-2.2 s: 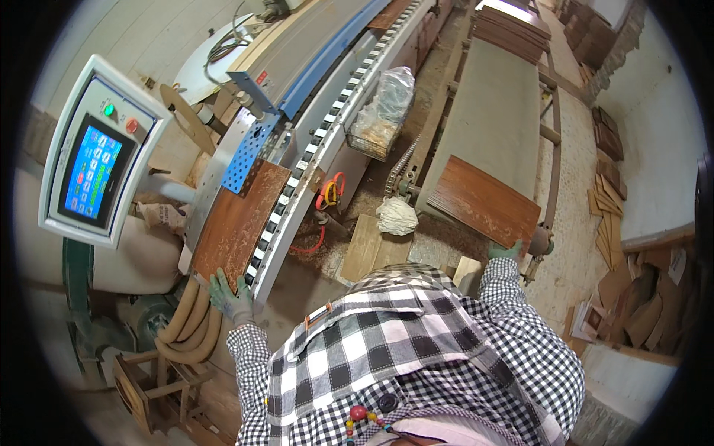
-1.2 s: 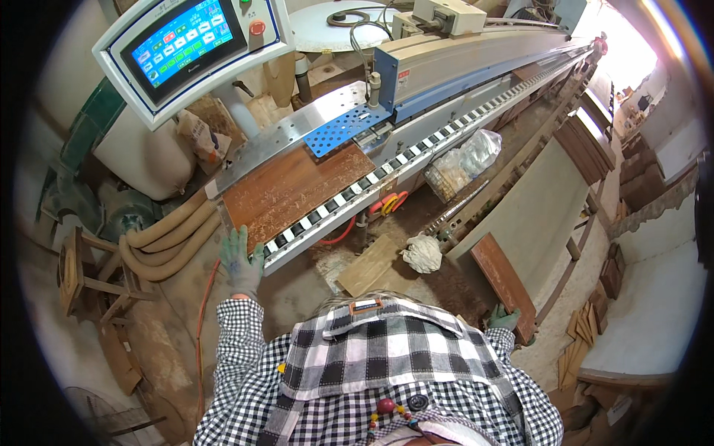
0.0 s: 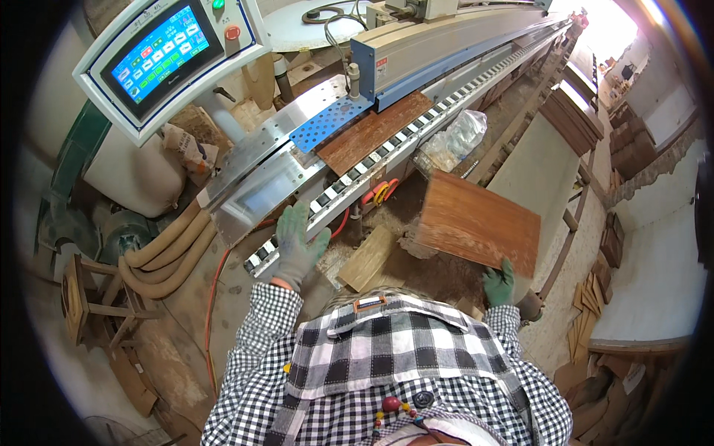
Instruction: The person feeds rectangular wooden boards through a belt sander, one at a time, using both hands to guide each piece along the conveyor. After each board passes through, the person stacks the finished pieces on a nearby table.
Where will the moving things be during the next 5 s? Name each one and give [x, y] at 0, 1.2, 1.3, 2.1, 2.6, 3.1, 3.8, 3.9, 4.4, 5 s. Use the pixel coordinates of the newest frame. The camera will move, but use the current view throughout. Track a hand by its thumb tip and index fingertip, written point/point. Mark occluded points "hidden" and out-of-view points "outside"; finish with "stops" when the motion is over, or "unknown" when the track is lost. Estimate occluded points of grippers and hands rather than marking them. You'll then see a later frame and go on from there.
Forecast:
brown wooden board: [480, 223] [314, 178] [324, 171] [388, 125] [345, 116] [328, 119] [359, 112] [360, 114] [470, 94] [470, 94]
left hand: [327, 234]/[305, 201] [262, 252]/[240, 228] [258, 252]/[237, 228] [213, 255]/[201, 233] [228, 249]/[209, 221] [221, 269]/[205, 240] [259, 234]/[242, 205] [268, 228]/[251, 199] [298, 238]/[290, 194] [290, 238]/[275, 200]
right hand: [506, 264]/[501, 259] [449, 261]/[443, 267] [453, 267]/[448, 272] [424, 255]/[429, 253] [416, 255]/[425, 251] [417, 257]/[423, 252] [415, 264]/[421, 258] [413, 266]/[418, 260] [407, 265]/[411, 258] [441, 237]/[437, 243]

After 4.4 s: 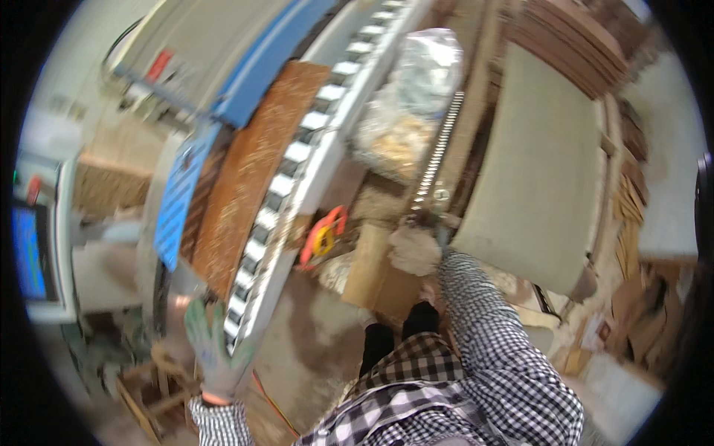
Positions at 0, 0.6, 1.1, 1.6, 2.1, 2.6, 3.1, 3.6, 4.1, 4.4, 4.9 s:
brown wooden board: hidden hidden hidden hidden hidden [587, 167] [587, 167] [587, 167] [587, 167] [592, 182] [586, 202]
right hand: [398, 258]/[401, 248] [426, 232]/[422, 242] [426, 231]/[429, 242] [425, 233]/[426, 244] [421, 235]/[422, 243] [425, 233]/[425, 242] [424, 233]/[421, 242] [423, 231]/[416, 238] [477, 276]/[487, 260] [556, 201]/[587, 180] [548, 266]/[544, 256]

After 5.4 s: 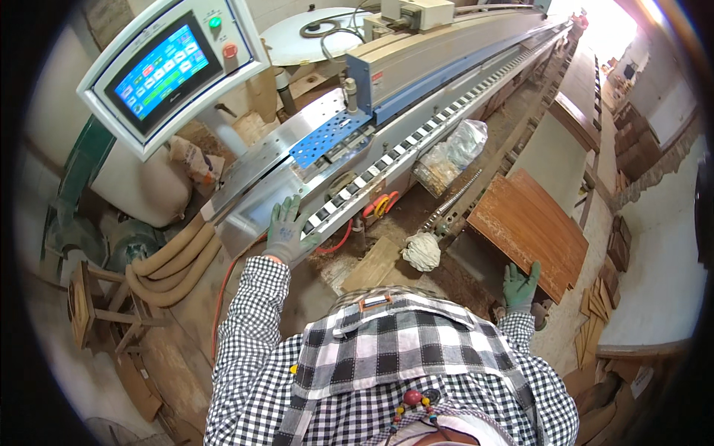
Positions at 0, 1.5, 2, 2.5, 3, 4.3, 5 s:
brown wooden board: [524, 234] [286, 204] [362, 171] [429, 142] stops
brown wooden board: [554, 212] [554, 212] [554, 212] [544, 230] [531, 230] [287, 233] [288, 210]
left hand: [317, 236]/[309, 208] [273, 255]/[249, 241] [301, 215]/[277, 200] [288, 234]/[269, 217] [291, 234]/[273, 219] [281, 278]/[260, 258] [280, 260]/[259, 240]
right hand: [536, 265]/[530, 259] [435, 257]/[427, 258] [506, 229]/[518, 219] [502, 245]/[528, 232] [532, 257]/[512, 253] [327, 232]/[327, 245] [493, 257]/[503, 251]

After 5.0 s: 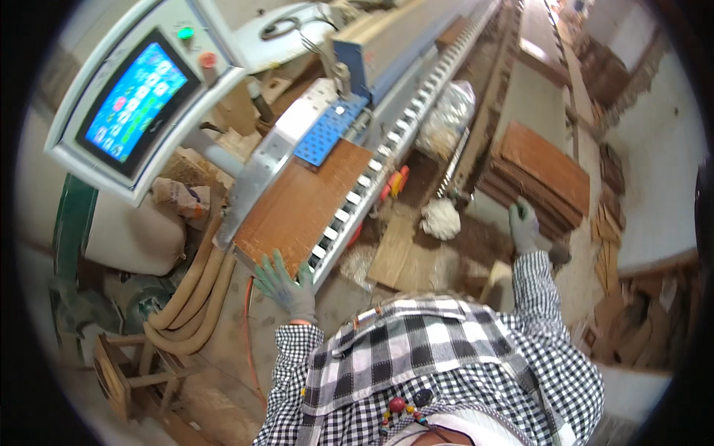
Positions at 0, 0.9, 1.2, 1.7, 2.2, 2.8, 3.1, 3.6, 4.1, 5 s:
brown wooden board: [301, 207] [352, 189] [349, 194] [340, 200] [374, 161] [520, 54] stops
brown wooden board: [547, 167] [549, 169] [549, 171] [534, 179] [533, 180] [522, 176] [442, 176] [333, 218] [323, 201] [320, 200]
brown wooden board: hidden hidden hidden [566, 159] [566, 159] [566, 159] [566, 159] [566, 159] [566, 159] [557, 177]
left hand: [302, 267]/[275, 253] [285, 267]/[261, 253] [289, 268]/[265, 253] [287, 283]/[262, 269] [311, 240]/[286, 229] [332, 224]/[302, 207] [361, 264]/[325, 237] [315, 283]/[287, 264] [299, 265]/[271, 250] [296, 260]/[270, 246]
right hand: [512, 207]/[519, 200] [523, 199]/[539, 185] [520, 198]/[508, 200] [538, 200]/[532, 198] [558, 214]/[552, 214] [544, 214]/[541, 207] [483, 215]/[481, 199] [371, 200]/[360, 205] [509, 169]/[518, 157] [519, 198]/[509, 197]

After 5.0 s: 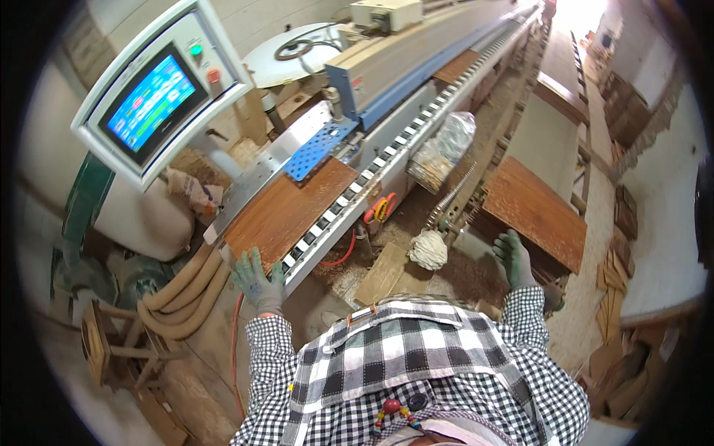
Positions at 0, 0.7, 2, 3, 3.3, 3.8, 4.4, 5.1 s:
brown wooden board: [290, 212] [281, 216] [330, 177] [470, 47] stops
brown wooden board: [535, 213] [527, 217] [527, 217] [301, 229] [288, 221] [297, 209] [290, 213] [282, 217]
left hand: [277, 266]/[254, 249] [273, 274]/[249, 259] [314, 221]/[289, 207] [292, 289]/[265, 268] [280, 271]/[254, 255] [271, 262]/[247, 250] [273, 266]/[249, 251] [274, 271]/[248, 257]
right hand: [509, 235]/[502, 234] [536, 241]/[530, 239] [558, 252]/[547, 254] [351, 222]/[341, 221] [417, 222]/[416, 213] [515, 229]/[538, 215] [516, 240]/[508, 238] [540, 242]/[534, 243]

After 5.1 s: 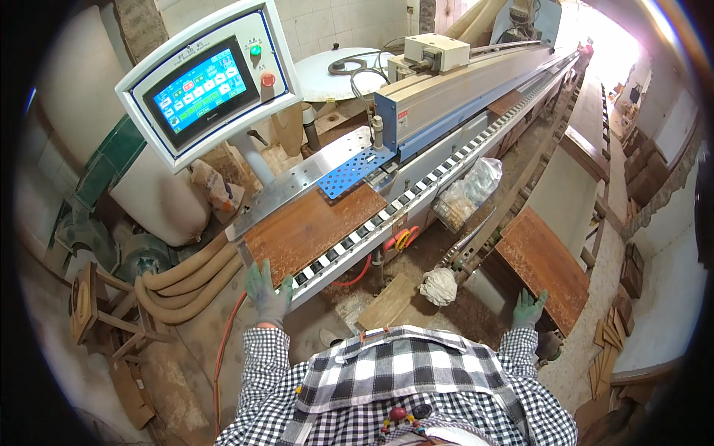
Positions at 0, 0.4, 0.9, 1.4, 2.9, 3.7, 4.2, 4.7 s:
brown wooden board: [312, 229] [316, 229] [322, 225] [347, 208] [483, 119] stops
brown wooden board: [543, 268] [543, 268] [543, 269] [543, 268] [317, 236] [315, 228] stops
left hand: [289, 280]/[266, 261] [285, 282]/[263, 264] [292, 275]/[270, 259] [326, 250]/[302, 235] [302, 288]/[278, 266] [295, 274]/[271, 253] stops
right hand: [547, 291]/[541, 293] [552, 295]/[543, 300] [557, 301]/[545, 306] [562, 306]/[546, 307] [415, 242]/[404, 245] [524, 284]/[547, 276] [545, 288]/[531, 290] [547, 290]/[544, 290]

